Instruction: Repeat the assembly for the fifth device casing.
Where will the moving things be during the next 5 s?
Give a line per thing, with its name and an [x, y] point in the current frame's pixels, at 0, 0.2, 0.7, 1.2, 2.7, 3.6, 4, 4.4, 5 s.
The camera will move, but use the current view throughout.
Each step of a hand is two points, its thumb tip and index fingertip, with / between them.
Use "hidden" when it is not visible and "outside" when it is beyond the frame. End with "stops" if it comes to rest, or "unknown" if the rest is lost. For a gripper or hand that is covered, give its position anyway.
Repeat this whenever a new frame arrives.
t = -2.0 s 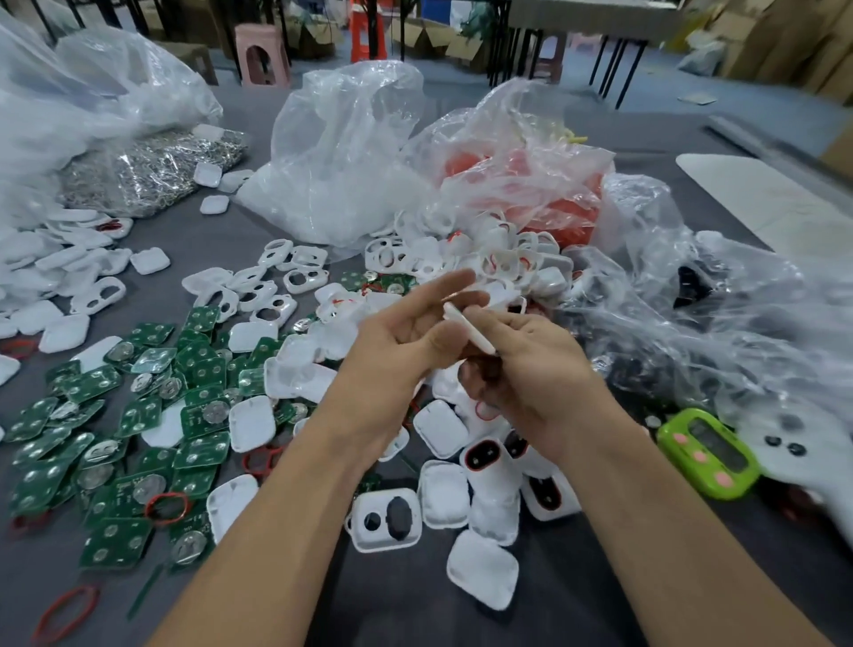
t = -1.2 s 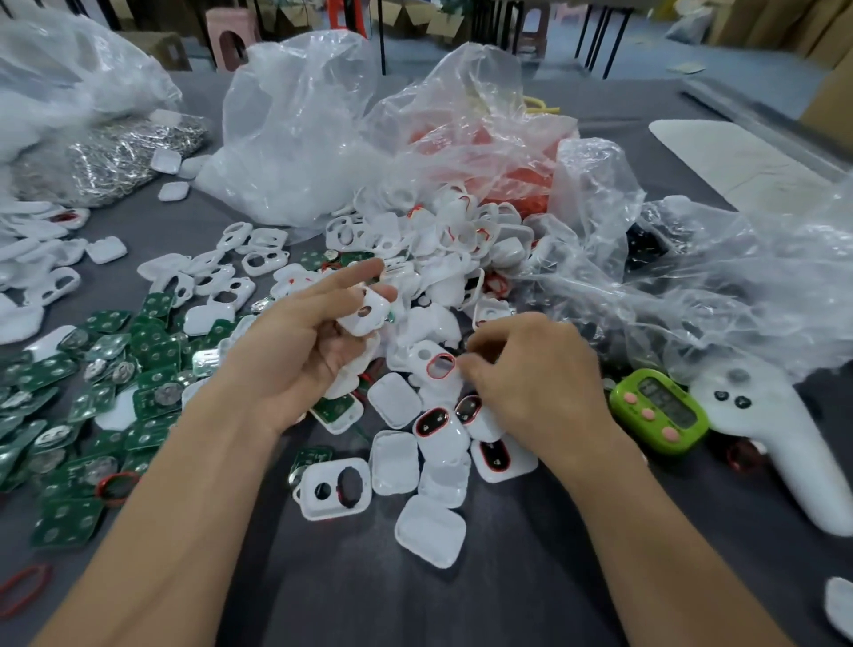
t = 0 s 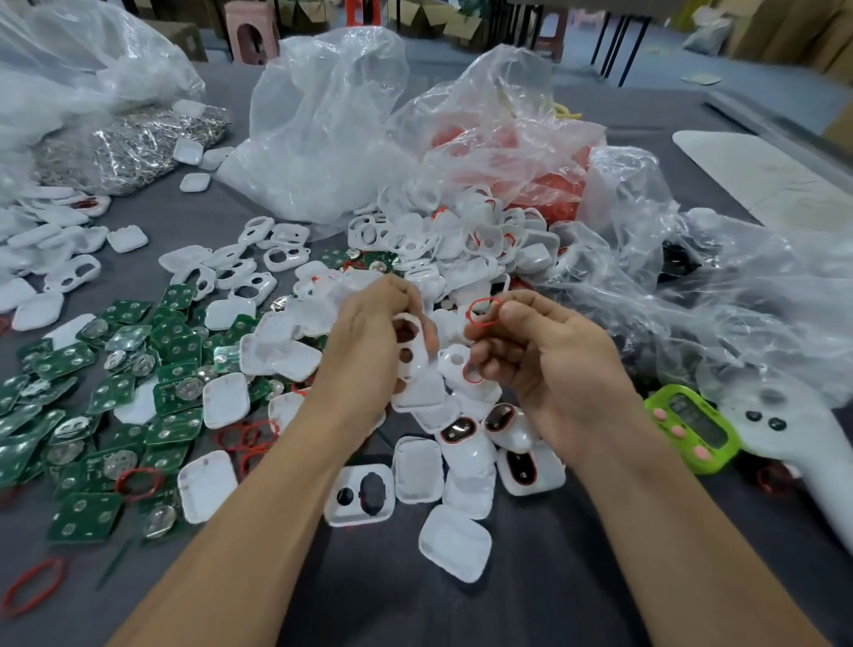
white casing front shell: [409, 345] [421, 348] [434, 356] [473, 348] [465, 338] [460, 341] [458, 357] [472, 345] [458, 314]
red oval ring: [484, 311] [466, 327] [444, 338] hidden [470, 325] [464, 323] [463, 338] [477, 331] [463, 314]
left hand: [394, 304]/[422, 313] [406, 295]/[442, 311] [430, 313]/[459, 321] [468, 362]/[471, 313] [457, 327]/[477, 303] [446, 322]/[477, 315] [448, 333]/[480, 325] [461, 336]/[484, 308] [464, 332]/[471, 284]
right hand: [496, 314]/[485, 314] [482, 318]/[474, 323] [464, 315]/[451, 331] [488, 315]/[482, 329] [468, 323]/[475, 335] [469, 323]/[472, 325] [462, 341]/[474, 347] [471, 336]/[487, 335] [466, 321]/[466, 296]

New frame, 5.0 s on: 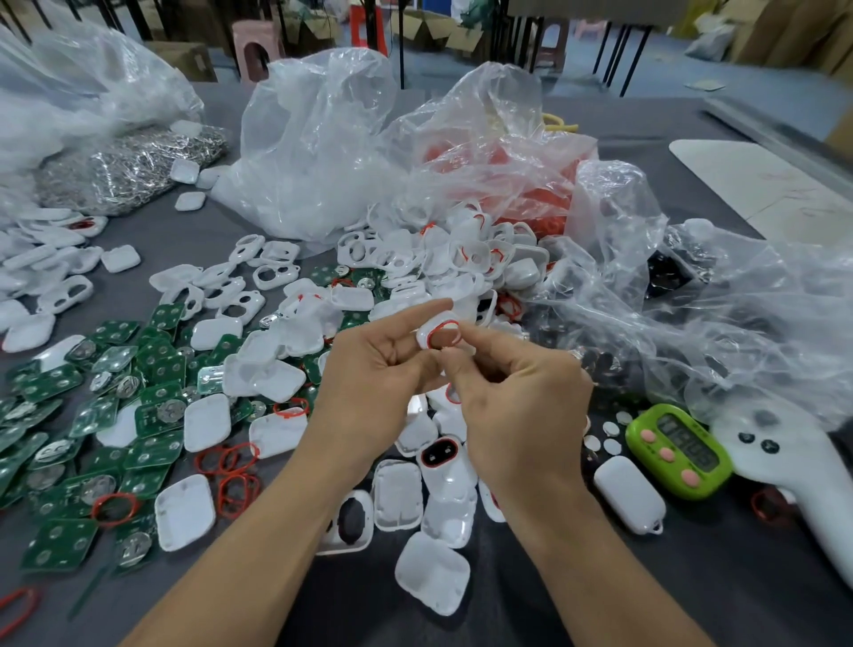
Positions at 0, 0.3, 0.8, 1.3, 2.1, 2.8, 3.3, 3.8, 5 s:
white casing front shell: [439, 335] [431, 340] [446, 363] [444, 371] [444, 370] [450, 374] [450, 363] [424, 346] [433, 358]
red oval ring: [444, 335] [437, 342] [440, 353] [438, 358] [438, 361] [445, 356] [448, 346] hidden [434, 343]
left hand: [446, 352]/[452, 304] [436, 359]/[449, 308] [450, 378]/[468, 331] [446, 379]/[470, 334] [457, 382]/[471, 331] [439, 373]/[456, 339] [440, 348]/[464, 339] [445, 326]/[444, 315] [426, 321]/[453, 336]
right hand: [446, 342]/[445, 317] [446, 343]/[439, 323] [454, 362]/[458, 339] [449, 355]/[447, 344] [452, 358]/[449, 345] [461, 349]/[457, 348] [465, 343]/[461, 343] [438, 347]/[419, 353] [624, 297]/[619, 305]

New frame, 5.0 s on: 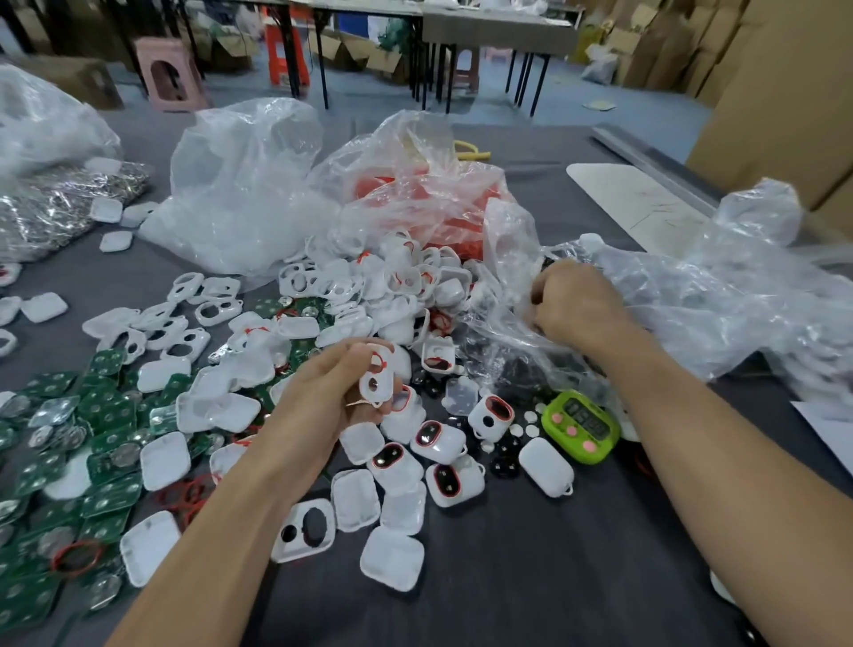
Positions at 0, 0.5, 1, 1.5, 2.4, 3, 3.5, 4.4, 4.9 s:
white casing front shell: [377, 375] [391, 372] [395, 371] [393, 376] [390, 379] [387, 379] [378, 365] [378, 366] [394, 369]
black oval lens insert: hidden [521, 260] [399, 355] [390, 367] hidden hidden hidden [380, 361] [393, 352]
left hand: [368, 344]/[393, 354] [391, 347]/[400, 343] [389, 357]/[405, 341] [383, 371]/[401, 362] [381, 366]/[398, 378] [381, 357]/[404, 354] [392, 353]/[392, 338] [383, 352]/[376, 341] [393, 359]/[392, 336]
right hand: [532, 306]/[528, 314] [526, 270]/[532, 262] [407, 357]/[408, 351] [396, 359]/[401, 361] [384, 369]/[397, 367] [388, 369]/[391, 366] [378, 350]/[373, 356] [391, 371]/[378, 358] [401, 353]/[389, 351]

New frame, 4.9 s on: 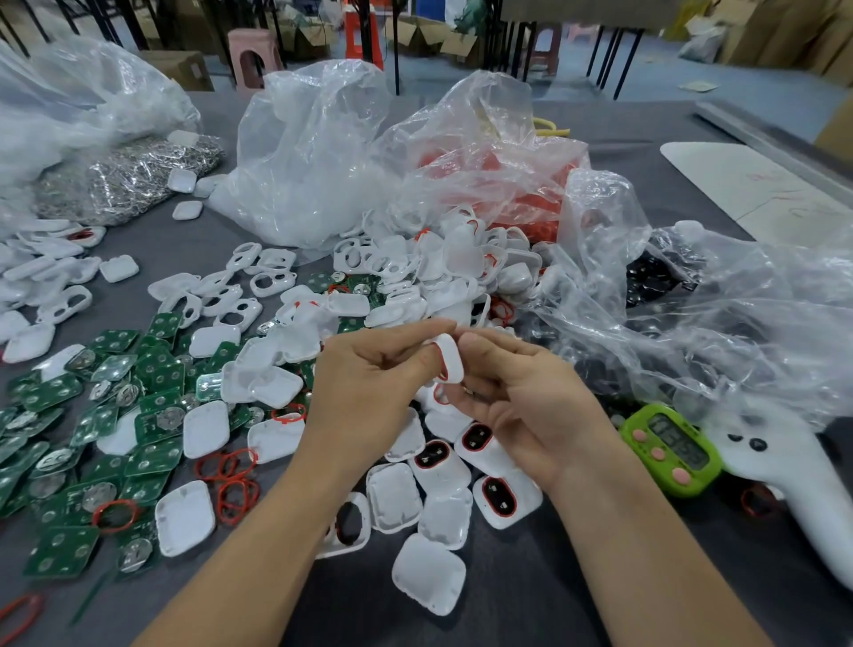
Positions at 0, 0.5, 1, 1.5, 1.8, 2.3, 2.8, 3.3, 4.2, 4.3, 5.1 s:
white casing front shell: [448, 358] [428, 344] [434, 358] [431, 346] [423, 343] [423, 363] [436, 356] [430, 364] [440, 368] stops
red oval ring: [439, 360] [418, 337] [430, 339] [429, 341] [426, 338] [430, 344] [434, 349] [437, 355] hidden hidden hidden
black oval lens insert: [448, 337] [466, 326] [459, 324] [442, 334] [432, 339] [423, 353] [440, 346] [458, 330] [449, 362] [448, 362] [437, 355]
left hand: [447, 346]/[448, 319] [422, 331]/[448, 332] [418, 333]/[434, 342] [429, 340]/[453, 353] [414, 334]/[448, 344] [430, 376]/[461, 363] [430, 351]/[458, 337] [423, 341]/[439, 343] [440, 363]/[444, 347] [436, 364]/[440, 348] [437, 356]/[436, 337]
right hand: [457, 340]/[443, 337] [476, 355]/[472, 325] [468, 341]/[449, 326] [462, 338]/[444, 324] [453, 349]/[443, 329] [436, 366]/[426, 342] [442, 359]/[441, 343] [473, 334]/[467, 341] [450, 375]/[434, 337] [453, 373]/[437, 340] [449, 355]/[446, 345]

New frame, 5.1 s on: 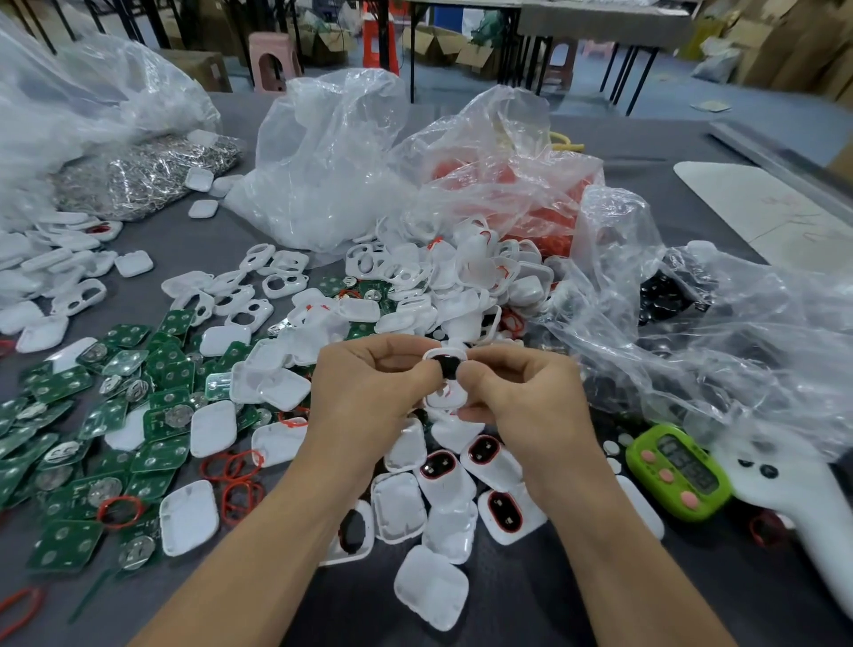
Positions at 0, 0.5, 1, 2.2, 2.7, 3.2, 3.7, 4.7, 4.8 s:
white casing front shell: [446, 376] [448, 384] [456, 388] [442, 371] [281, 291] [274, 292] [348, 317] [374, 330] [376, 330]
black oval lens insert: [446, 365] [445, 374] hidden [442, 356] [278, 282] [272, 283] [346, 305] [373, 319] [375, 319]
left hand: [447, 367]/[447, 347] [446, 377]/[451, 354] [452, 370]/[454, 355] [435, 350]/[464, 330] [264, 278]/[305, 268] [261, 279]/[302, 273] [333, 297]/[373, 293] [355, 309]/[397, 304] [358, 309]/[399, 304]
right hand: [458, 366]/[456, 356] [449, 368]/[456, 374] [449, 376]/[454, 381] [442, 343]/[447, 353] [365, 337]/[342, 335] [433, 307]/[417, 300] [503, 398]/[471, 348] [492, 411]/[510, 405] [494, 412]/[513, 403]

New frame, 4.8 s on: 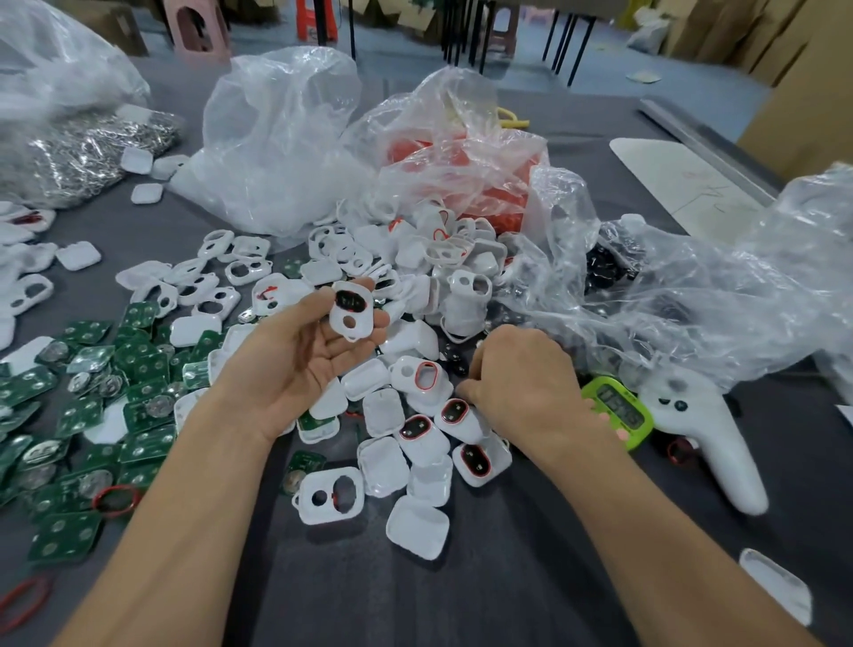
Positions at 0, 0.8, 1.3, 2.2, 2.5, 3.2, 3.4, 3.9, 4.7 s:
white casing front shell: [352, 311] [408, 314] [418, 324] [421, 326] [419, 327] [419, 329] [424, 327] [413, 338] [417, 340]
black oval lens insert: [350, 300] [398, 317] [411, 327] [414, 330] [413, 331] [410, 330] [417, 329] [404, 338] [408, 338]
left hand: [334, 292]/[372, 285] [406, 352]/[393, 303] [412, 363]/[406, 321] [419, 366]/[414, 324] [422, 364]/[412, 320] [415, 365]/[413, 303] [416, 350]/[415, 292] [417, 365]/[426, 305] [421, 359]/[432, 308]
right hand: [461, 377]/[478, 368] [427, 311]/[430, 310] [436, 311]/[433, 319] [439, 307]/[434, 324] [426, 310]/[433, 318] [426, 322]/[426, 330] [430, 317]/[431, 329] [420, 326]/[422, 336] [423, 327]/[418, 337]

